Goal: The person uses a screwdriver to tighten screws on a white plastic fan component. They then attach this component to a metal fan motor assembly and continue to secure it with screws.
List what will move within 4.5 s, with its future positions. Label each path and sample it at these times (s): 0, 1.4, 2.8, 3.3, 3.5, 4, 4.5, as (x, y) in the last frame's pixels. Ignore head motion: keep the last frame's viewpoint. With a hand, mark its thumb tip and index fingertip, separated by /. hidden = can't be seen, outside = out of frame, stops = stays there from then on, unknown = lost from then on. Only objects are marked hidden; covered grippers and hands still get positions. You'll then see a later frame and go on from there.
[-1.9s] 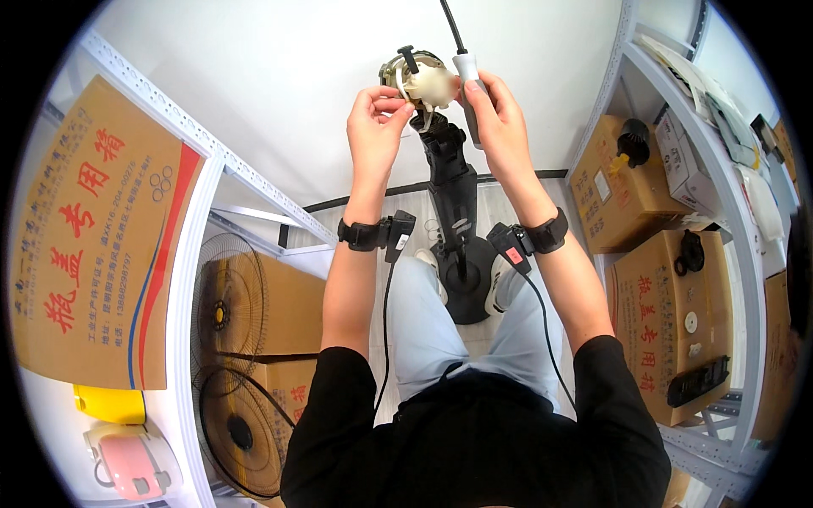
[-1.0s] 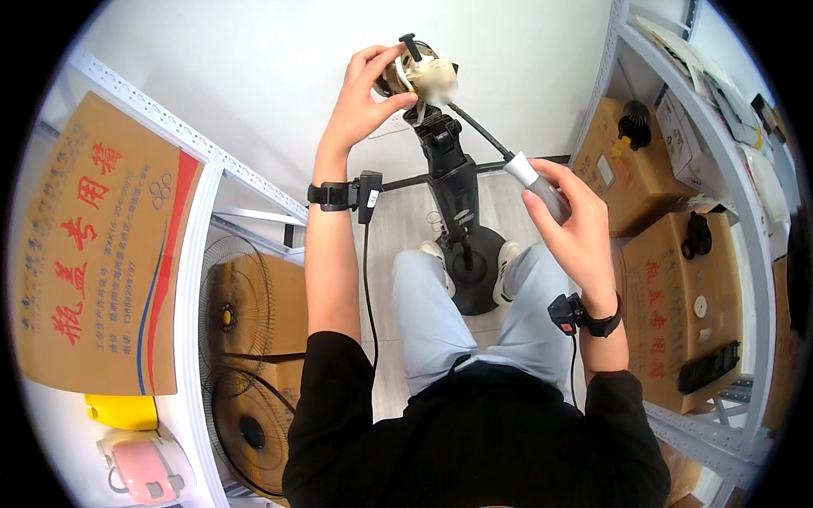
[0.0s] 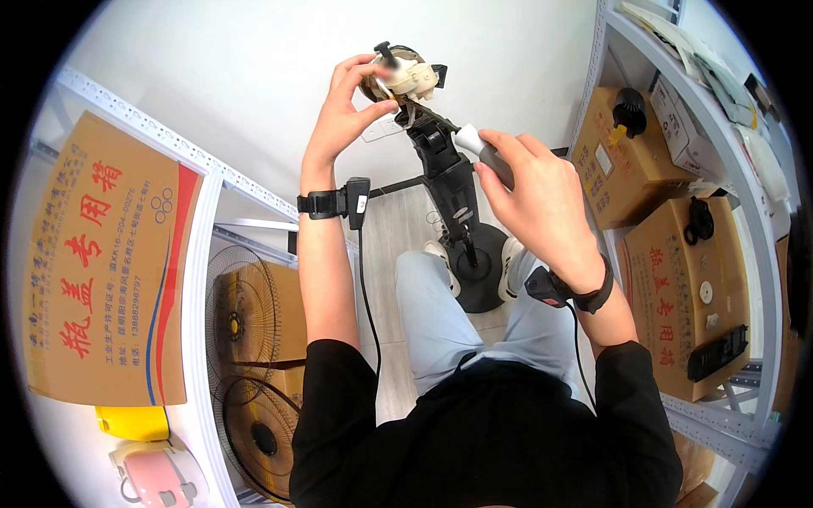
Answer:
grey and white screwdriver: (475, 144) (471, 124) (478, 113) (476, 114) (471, 104) stops
right hand: (488, 166)/(490, 140) (495, 133)/(507, 98) (508, 123)/(517, 98) (507, 125)/(524, 102) (509, 132)/(522, 99) (505, 127)/(523, 98) (506, 134)/(518, 107)

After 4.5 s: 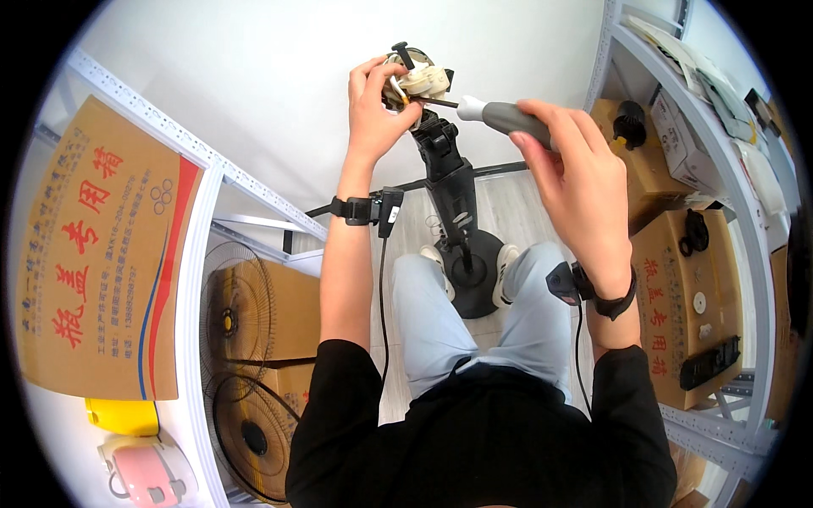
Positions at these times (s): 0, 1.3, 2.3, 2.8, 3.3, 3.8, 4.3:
grey and white screwdriver: (484, 112) (472, 116) (477, 132) (478, 133) (479, 126) (478, 124) (486, 128)
left hand: (415, 104)/(403, 72) (410, 109)/(418, 81) stops
right hand: (515, 140)/(528, 116) (491, 140)/(491, 119) (495, 154)/(511, 126) (495, 160)/(505, 127) (500, 151)/(514, 120) (503, 147)/(519, 119) (505, 151)/(518, 127)

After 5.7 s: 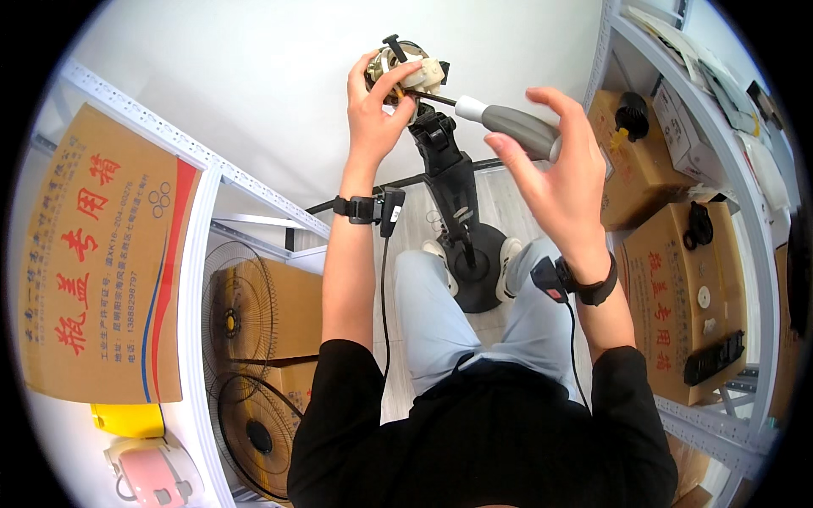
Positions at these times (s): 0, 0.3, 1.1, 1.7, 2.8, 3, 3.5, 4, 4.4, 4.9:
grey and white screwdriver: (484, 113) (485, 112) (519, 122) (528, 129) (439, 120) (425, 128) (396, 132) (416, 187) (420, 184) (431, 135)
left hand: (408, 96)/(416, 66) (409, 95)/(416, 66) (412, 95)/(402, 87) (411, 96)/(399, 97) (397, 106)/(392, 101) (394, 106)/(388, 102) (380, 105)/(385, 101) (376, 104)/(382, 102) (384, 104)/(383, 98) (390, 104)/(393, 98)
right hand: (504, 132)/(525, 109) (505, 143)/(515, 122) (536, 146)/(550, 134) (498, 124)/(512, 93) (418, 117)/(423, 99) (403, 129)/(409, 108) (377, 140)/(396, 102) (378, 137)/(384, 109) (388, 124)/(388, 102) (401, 129)/(406, 98)

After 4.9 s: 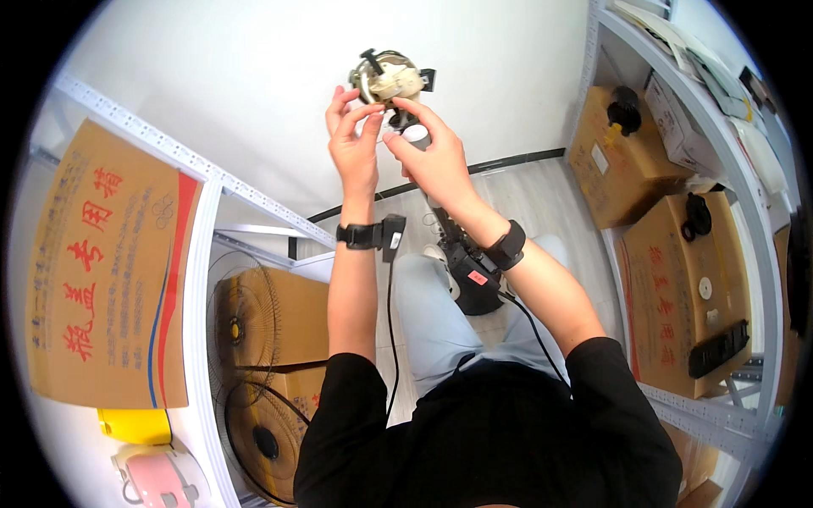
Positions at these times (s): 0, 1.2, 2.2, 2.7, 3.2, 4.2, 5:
grey and white screwdriver: (417, 142) (649, 171) (677, 213) (788, 254) (782, 239) (579, 184) (579, 190)
small metal screw: hidden hidden (767, 206) (767, 206) (767, 206) (457, 153) (446, 150)
left hand: (376, 115)/(379, 109) (548, 186)/(553, 184) (575, 191)/(581, 191) (600, 218)/(607, 216) unknown
right hand: (387, 138)/(391, 108) (643, 167)/(647, 171) (691, 185)/(686, 192) (788, 254)/(793, 263) (784, 225)/(787, 236) (659, 204)/(627, 174) (659, 217)/(626, 183)

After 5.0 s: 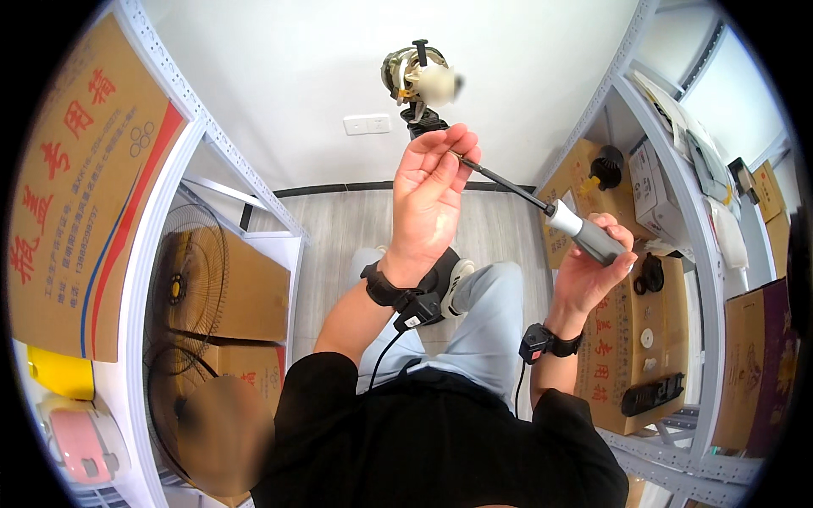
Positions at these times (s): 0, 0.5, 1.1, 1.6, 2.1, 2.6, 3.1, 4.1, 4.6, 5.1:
grey and white screwdriver: (570, 224) (611, 253) (732, 312) (736, 305) (601, 253) (554, 250) (563, 258) (510, 225) (507, 206) (490, 221)
small metal screw: (455, 155) (488, 150) (516, 221) (524, 228) (513, 205) hidden hidden hidden hidden hidden
small metal screw: (722, 276) (722, 276) (722, 276) (734, 258) (525, 189) (468, 195) (475, 200) (429, 154) (418, 161) (407, 168)
left hand: (446, 157)/(442, 131) (480, 154)/(479, 135) (528, 223)/(532, 209) (539, 223)/(547, 214) (519, 192)/(531, 178) (457, 180)/(467, 158) (464, 192)/(479, 168) (420, 153)/(421, 133) (378, 123)/(392, 113) (387, 149)/(406, 144)
right hand: (635, 262)/(612, 227) (651, 301)/(638, 269) (741, 315)/(739, 320) (740, 323)/(740, 323) (646, 291)/(640, 267) (603, 284)/(595, 257) (614, 290)/(605, 263) (518, 260)/(529, 231) (514, 245)/(527, 214) (502, 253)/(514, 222)

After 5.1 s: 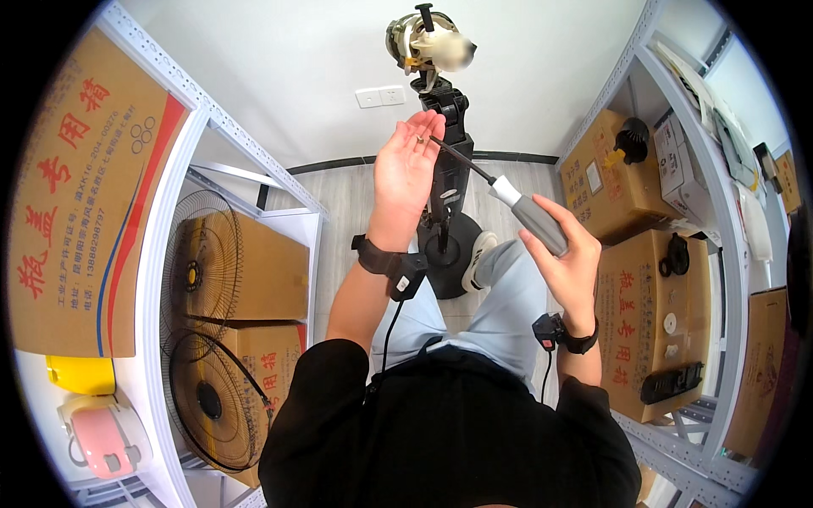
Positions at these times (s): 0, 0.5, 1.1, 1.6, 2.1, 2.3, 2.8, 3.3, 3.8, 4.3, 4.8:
grey and white screwdriver: (512, 197) (504, 200) (496, 204) (499, 202) (508, 198) (509, 197) (514, 198) (516, 192) (529, 160) (526, 146) (554, 119)
small metal screw: (422, 140) (425, 143) (418, 146) (421, 144) (421, 135) (420, 134) (422, 134) (427, 115) (432, 94) (437, 72) (475, 20)
left hand: (398, 121)/(419, 115) (409, 123)/(423, 113) (403, 123)/(419, 113) (413, 129)/(419, 115) (419, 130)/(427, 117) (420, 130)/(426, 118) (423, 131)/(440, 123) (422, 131)/(440, 128) (376, 91)/(390, 88) (412, 68)/(404, 70) (442, 68)/(415, 60)
right hand: (525, 232)/(538, 199) (518, 236)/(530, 203) (508, 241)/(521, 207) (512, 238)/(524, 205) (519, 236)/(533, 201) (520, 235)/(533, 200) (526, 237)/(538, 202) (532, 230)/(542, 193) (540, 204)/(557, 167) (538, 187)/(556, 153) (555, 160)/(576, 135)

